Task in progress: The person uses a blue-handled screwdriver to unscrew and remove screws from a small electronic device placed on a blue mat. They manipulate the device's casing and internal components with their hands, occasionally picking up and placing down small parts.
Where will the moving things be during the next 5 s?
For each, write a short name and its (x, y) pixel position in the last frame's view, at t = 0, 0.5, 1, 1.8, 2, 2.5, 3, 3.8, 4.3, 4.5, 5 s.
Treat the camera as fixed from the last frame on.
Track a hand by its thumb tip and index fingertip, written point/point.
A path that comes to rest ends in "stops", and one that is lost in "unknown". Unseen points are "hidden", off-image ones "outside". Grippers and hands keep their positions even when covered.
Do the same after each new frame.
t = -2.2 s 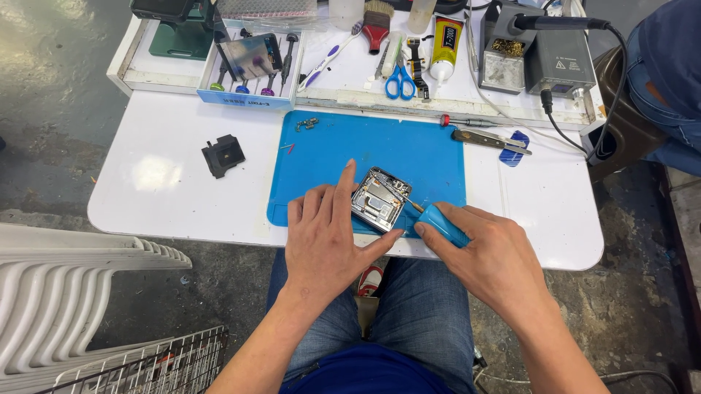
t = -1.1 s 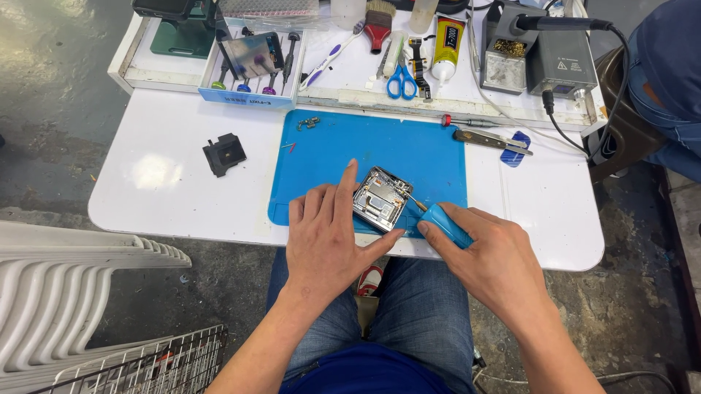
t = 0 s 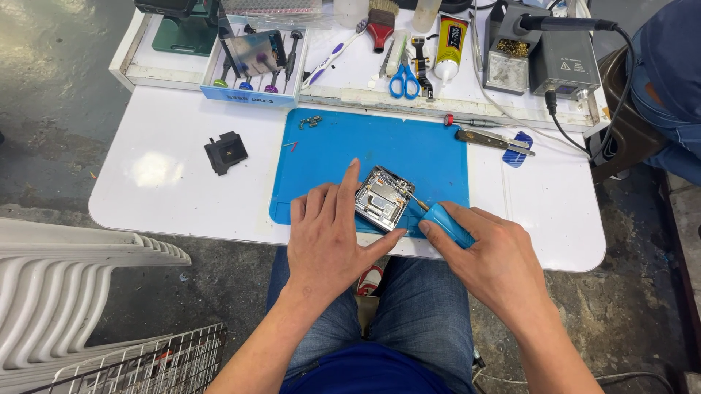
blue-handled screwdriver: (438, 218) (437, 279) (465, 257) (436, 220) (436, 218) (436, 220) (436, 215) (438, 222) stops
left hand: (407, 231)/(356, 164) (351, 254)/(348, 259) (246, 300)/(229, 326) (402, 234)/(353, 167) (400, 232)/(351, 169) (399, 231)/(352, 170) (401, 224)/(353, 170) (402, 231)/(358, 171) stops
right hand: (428, 230)/(437, 203) (429, 304)/(422, 259) (459, 283)/(458, 241) (427, 233)/(434, 207) (426, 233)/(435, 206) (427, 233)/(436, 206) (429, 227)/(441, 197) (431, 238)/(443, 206) stops

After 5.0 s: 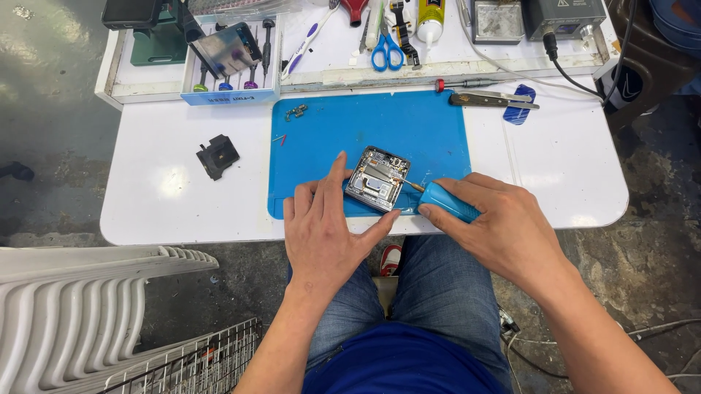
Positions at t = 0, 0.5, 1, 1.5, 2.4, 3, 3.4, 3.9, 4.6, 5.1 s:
blue-handled screwdriver: (436, 196) (437, 196) (435, 197) (447, 219) (438, 202) (434, 197) stops
left hand: (399, 209)/(342, 157) (398, 210)/(342, 158) (398, 210)/(341, 157) (367, 215)/(345, 179) (255, 292)/(252, 301) (393, 213)/(334, 158) stops
right hand: (429, 214)/(439, 181) (428, 214)/(438, 180) (428, 215)/(437, 181) (436, 244)/(435, 206) (432, 218)/(436, 190) (427, 212)/(433, 183) stops

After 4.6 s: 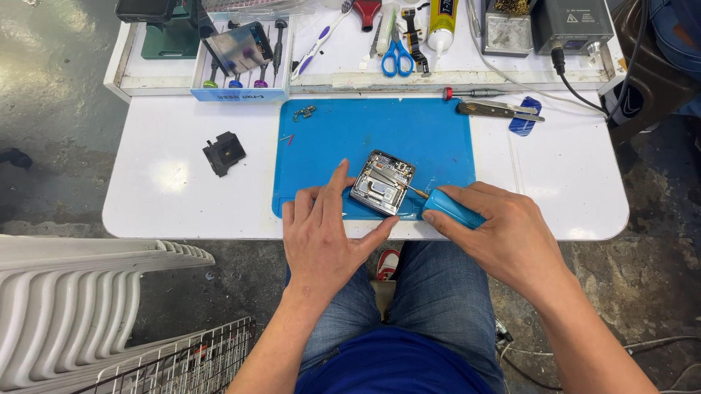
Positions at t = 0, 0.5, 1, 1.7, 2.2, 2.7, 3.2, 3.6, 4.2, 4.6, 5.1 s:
left hand: (397, 216)/(344, 165) (395, 216)/(342, 165) (358, 180)/(356, 165) (285, 250)/(265, 254) (405, 221)/(360, 181) (402, 216)/(362, 186) (399, 214)/(372, 185) (398, 213)/(370, 186) (399, 213)/(371, 187) (399, 213)/(373, 187) (398, 221)/(374, 188)

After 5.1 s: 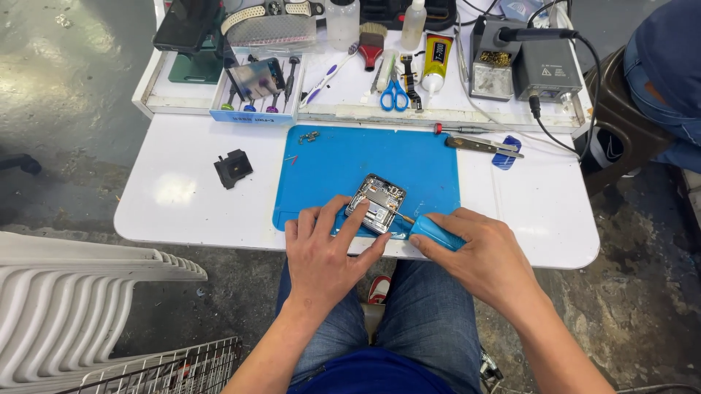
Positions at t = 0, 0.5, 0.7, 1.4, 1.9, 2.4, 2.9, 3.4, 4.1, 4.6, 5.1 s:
blue-handled screwdriver: (425, 228) (424, 228) (426, 225) (437, 216) (446, 213) (422, 209) stops
opened phone with exposed internals: (376, 205) (376, 205) (375, 205) (386, 171) stops
left hand: (388, 237)/(367, 206) (389, 238)/(365, 206) (390, 236)/(365, 207) (369, 180)/(364, 166) (248, 288)/(224, 304) (389, 213)/(375, 177) (386, 200)/(377, 172) stops
right hand: (413, 236)/(427, 220) (414, 238)/(428, 221) (416, 234)/(428, 218) (427, 221)/(436, 202) (438, 232)/(445, 202) (407, 214)/(426, 206) (405, 208)/(425, 203) stops

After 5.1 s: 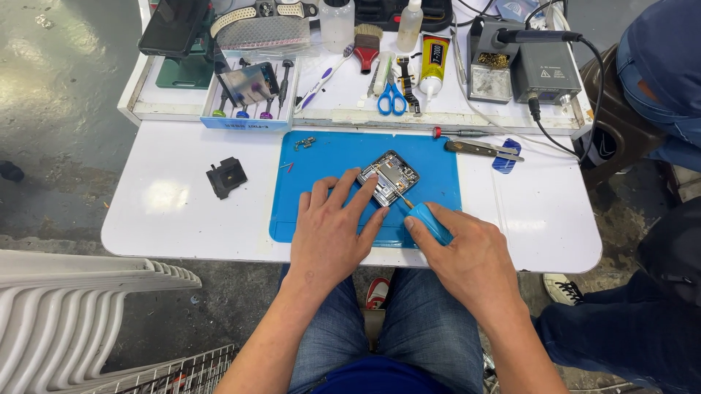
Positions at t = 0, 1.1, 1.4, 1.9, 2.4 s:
blue-handled screwdriver: (421, 216) (420, 216) (419, 216) (424, 216) (440, 214)
left hand: (386, 210)/(376, 181) (383, 210)/(371, 181) (384, 211)/(372, 182) (378, 204)/(363, 173) (374, 161)/(367, 167)
right hand: (407, 217)/(429, 212) (403, 219)/(425, 213) (404, 218)/(426, 212) (411, 220)/(428, 211) (435, 217)/(439, 214)

